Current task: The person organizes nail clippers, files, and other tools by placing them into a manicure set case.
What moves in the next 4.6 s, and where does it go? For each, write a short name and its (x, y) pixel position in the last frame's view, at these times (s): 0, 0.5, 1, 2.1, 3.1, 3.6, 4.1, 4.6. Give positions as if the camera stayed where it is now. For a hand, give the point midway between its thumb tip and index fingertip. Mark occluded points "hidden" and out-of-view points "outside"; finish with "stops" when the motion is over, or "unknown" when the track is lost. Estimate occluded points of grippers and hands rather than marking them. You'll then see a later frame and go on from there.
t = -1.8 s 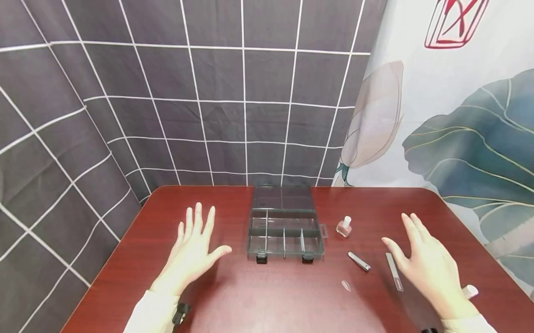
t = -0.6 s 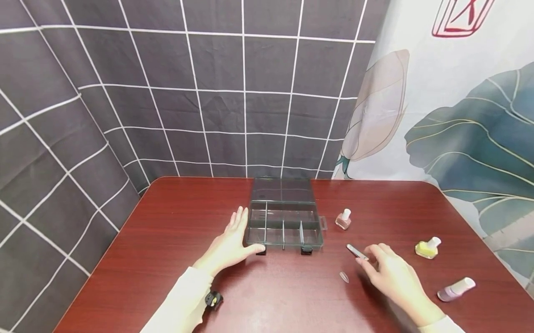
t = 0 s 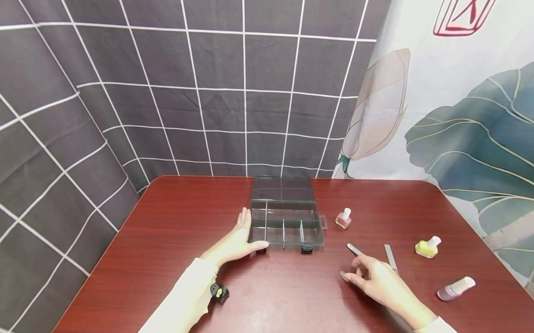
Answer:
small clear false nail tip: (344, 277) (344, 277) (342, 273) (338, 257) (323, 240) (308, 233) (283, 233) (271, 229)
right hand: (352, 275) (349, 279) (348, 277) (346, 260) (330, 244) (314, 238) (289, 237) (277, 234)

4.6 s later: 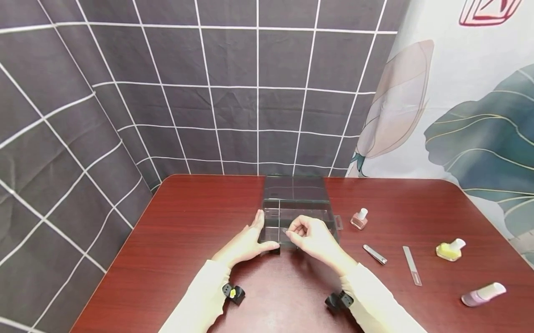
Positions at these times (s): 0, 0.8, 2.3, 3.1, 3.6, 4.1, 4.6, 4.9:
small clear false nail tip: (285, 230) (271, 230) (271, 235) stops
right hand: (292, 235) (278, 235) (283, 229) (302, 234) (317, 237) (335, 243) (353, 245) (364, 246)

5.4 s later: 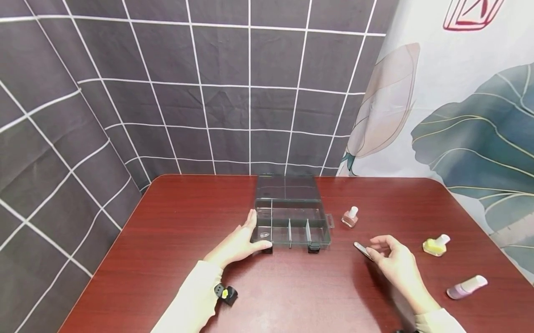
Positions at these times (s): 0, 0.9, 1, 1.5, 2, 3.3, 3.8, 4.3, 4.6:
silver nail clipper: (363, 250) (363, 249) (364, 249) (362, 243) (352, 235) (317, 227) (306, 227) (295, 226) (288, 226)
right hand: (374, 247) (374, 256) (374, 256) (371, 249) (361, 240) (326, 232) (314, 232) (303, 231) (295, 231)

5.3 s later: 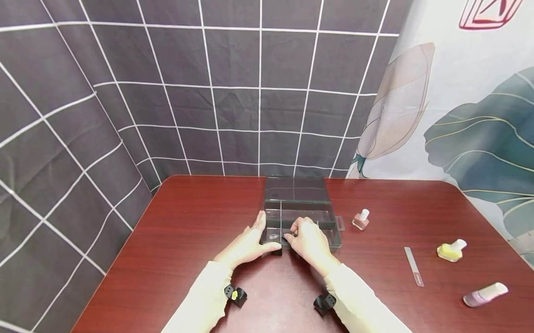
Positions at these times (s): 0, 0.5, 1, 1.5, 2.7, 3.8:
right hand: (293, 237) (297, 234) (309, 232) (325, 234) (365, 239) (400, 252)

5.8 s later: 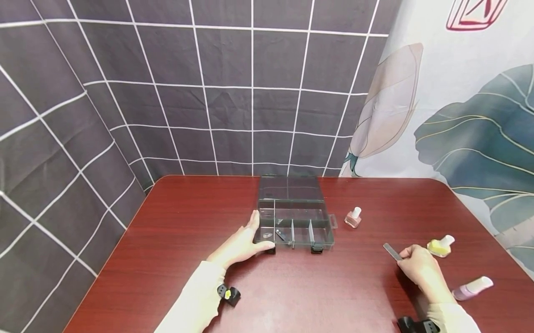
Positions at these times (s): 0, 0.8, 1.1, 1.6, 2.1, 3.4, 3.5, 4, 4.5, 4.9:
flat nail file: hidden (381, 239) (367, 231) (349, 223) (328, 211) (302, 210) (300, 211) (297, 216) (303, 220) (303, 220)

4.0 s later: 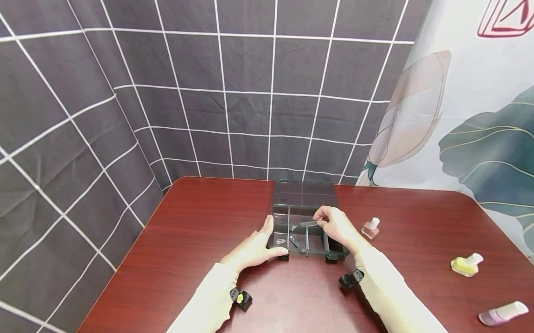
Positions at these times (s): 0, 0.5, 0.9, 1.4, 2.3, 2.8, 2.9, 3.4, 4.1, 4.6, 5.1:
right hand: (322, 221) (322, 221) (329, 220) (345, 220) (376, 224) (379, 226) (380, 226) (377, 229) (374, 233) (374, 230) (372, 226)

